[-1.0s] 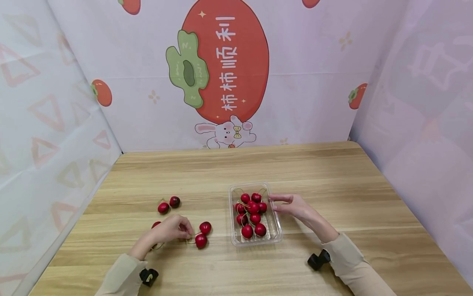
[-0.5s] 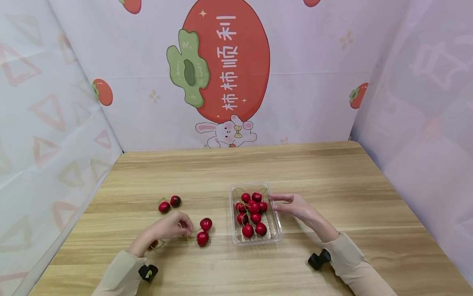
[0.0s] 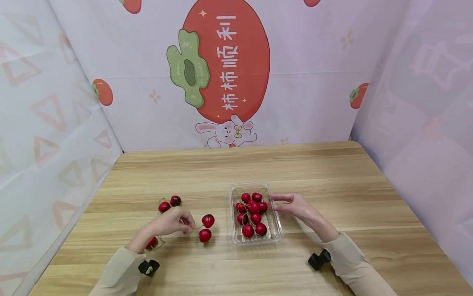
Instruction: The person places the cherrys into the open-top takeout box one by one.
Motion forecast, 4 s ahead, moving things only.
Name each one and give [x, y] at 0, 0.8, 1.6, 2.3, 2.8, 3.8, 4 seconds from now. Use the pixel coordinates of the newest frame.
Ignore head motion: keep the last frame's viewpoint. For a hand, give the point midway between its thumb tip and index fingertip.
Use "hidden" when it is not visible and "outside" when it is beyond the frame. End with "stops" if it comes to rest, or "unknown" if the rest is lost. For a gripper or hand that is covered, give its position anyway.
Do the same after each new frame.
pair of red cherries: [206, 228] [211, 222] [221, 214] [233, 211] [242, 211] [257, 216] [260, 218]
left hand: [191, 232] [196, 227] [207, 219] [219, 215] [229, 213] [244, 217] [245, 219]

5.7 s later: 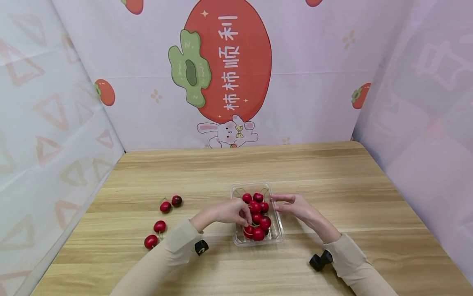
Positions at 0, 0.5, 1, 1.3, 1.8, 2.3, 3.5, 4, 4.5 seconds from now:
left hand: [248, 227] [248, 221] [243, 215] [237, 211] [226, 205] [212, 204] [179, 195] [171, 192] [164, 192]

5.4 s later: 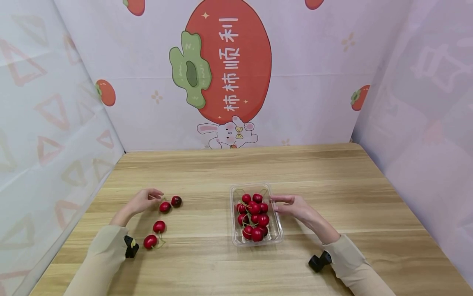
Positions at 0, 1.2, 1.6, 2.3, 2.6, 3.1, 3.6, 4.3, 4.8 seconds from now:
pair of red cherries: [171, 205] [170, 205] [170, 206] [169, 209] [170, 207] [173, 206] [178, 201] [191, 195] [201, 191]
left hand: [160, 199] [161, 201] [160, 201] [159, 198] [160, 196] [163, 194] [168, 189] [181, 181] [191, 178]

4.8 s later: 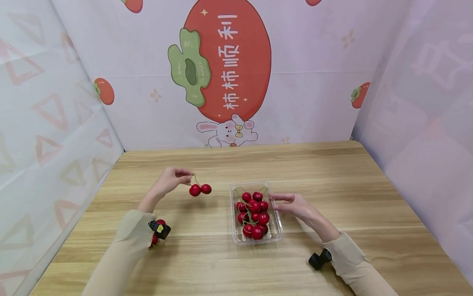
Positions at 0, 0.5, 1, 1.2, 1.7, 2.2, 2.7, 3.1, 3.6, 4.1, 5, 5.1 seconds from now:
pair of red cherries: [200, 190] [213, 185] [225, 185] [230, 186] [242, 188] [248, 188] [250, 190] [250, 192] [250, 195] [249, 197] stops
left hand: [191, 177] [203, 172] [216, 172] [222, 173] [235, 175] [240, 176] [243, 178] [242, 180] [243, 183] [241, 183] [230, 182] [227, 183]

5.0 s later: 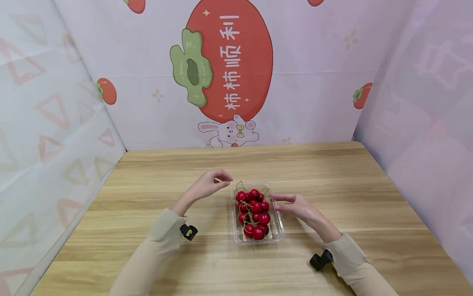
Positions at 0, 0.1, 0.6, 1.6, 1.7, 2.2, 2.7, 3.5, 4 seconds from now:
left hand: [231, 183] [228, 183] [218, 188] [196, 207] [193, 210] [181, 220] [172, 228] [164, 238] [162, 241]

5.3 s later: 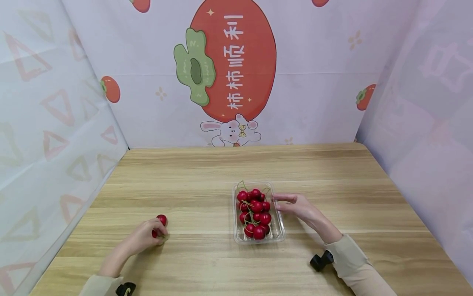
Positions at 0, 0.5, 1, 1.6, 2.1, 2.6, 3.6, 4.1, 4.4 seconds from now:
pair of red cherries: [158, 227] [158, 222] [163, 217] [177, 215] [196, 211] [204, 204] [220, 197] [232, 196] [238, 195]
left hand: [164, 241] [164, 233] [168, 223] [179, 213] [189, 207] [201, 197] [217, 190] [231, 188] [237, 186]

